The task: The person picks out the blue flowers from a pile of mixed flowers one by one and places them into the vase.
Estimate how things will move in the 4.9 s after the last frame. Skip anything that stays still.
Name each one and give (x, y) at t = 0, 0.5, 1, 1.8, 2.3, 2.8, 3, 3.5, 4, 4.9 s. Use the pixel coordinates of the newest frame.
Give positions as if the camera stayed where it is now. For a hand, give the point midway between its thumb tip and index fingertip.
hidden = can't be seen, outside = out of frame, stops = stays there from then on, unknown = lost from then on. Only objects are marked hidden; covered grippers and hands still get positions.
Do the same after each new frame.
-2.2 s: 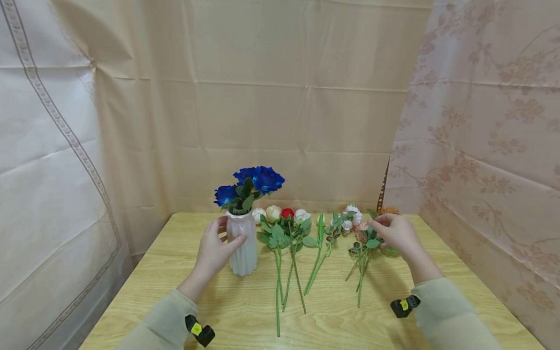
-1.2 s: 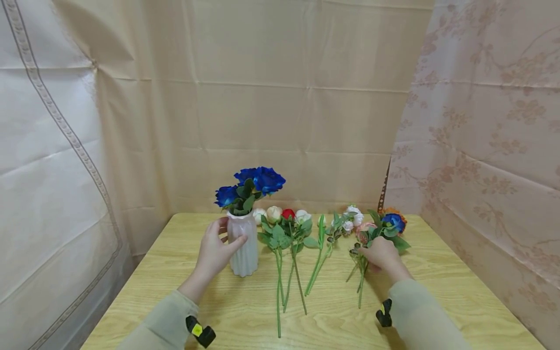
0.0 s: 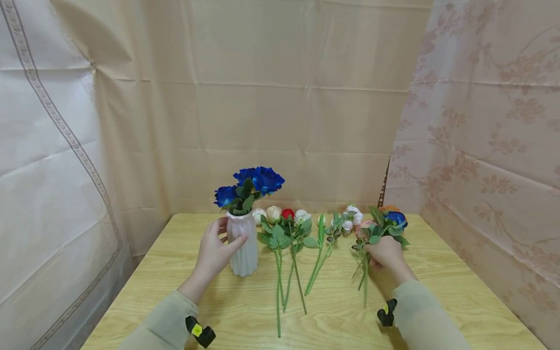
blue rose with leafy stem: (388, 230) (386, 225) (383, 216) (375, 199) (368, 189) (361, 187) (360, 188) (355, 189) (353, 190) (348, 191)
right hand: (371, 254) (373, 249) (373, 242) (363, 228) (357, 221) (354, 222) (354, 222) (352, 225) (349, 227) (343, 227)

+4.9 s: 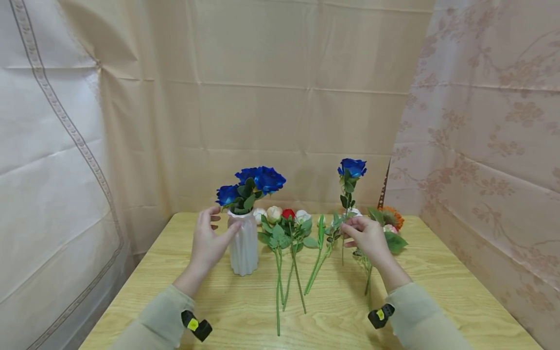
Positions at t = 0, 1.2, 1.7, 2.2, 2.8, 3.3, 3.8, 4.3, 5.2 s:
blue rose with leafy stem: (348, 192) (335, 198) (330, 200) (326, 200) (319, 201) (314, 201) (310, 202) (309, 203) (305, 203)
left hand: (232, 215) (274, 226) (283, 219) (289, 216) (299, 215) (305, 220) (307, 221) (309, 225) (305, 226)
right hand: (343, 227) (328, 235) (324, 238) (320, 239) (314, 241) (309, 243) (306, 244) (305, 246) (314, 235)

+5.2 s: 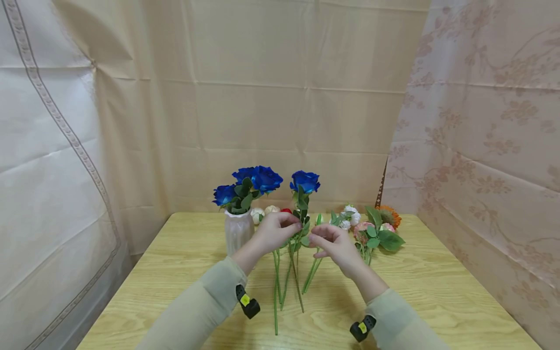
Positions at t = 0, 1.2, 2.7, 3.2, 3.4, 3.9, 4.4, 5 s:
blue rose with leafy stem: (302, 202) (272, 201) (219, 173) (205, 154) (202, 147) (200, 136) (201, 133) (206, 135)
left hand: (302, 225) (273, 225) (228, 198) (217, 180) (215, 174) (213, 162) (214, 157) (217, 159)
right hand: (311, 234) (310, 232) (307, 225) (306, 218) (305, 216) (307, 208) stops

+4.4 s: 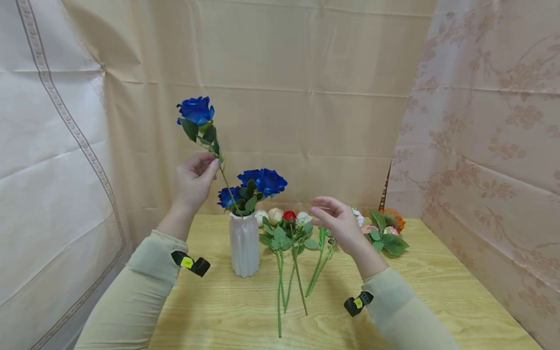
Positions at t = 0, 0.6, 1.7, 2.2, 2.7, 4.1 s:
blue rose with leafy stem: (207, 135) (212, 137) (233, 167) (240, 182) (234, 195) (227, 201)
left hand: (220, 159) (222, 161) (236, 186) (239, 200) (232, 211) unknown
right hand: (313, 206) (310, 208) (309, 216) (307, 219) (307, 221) unknown

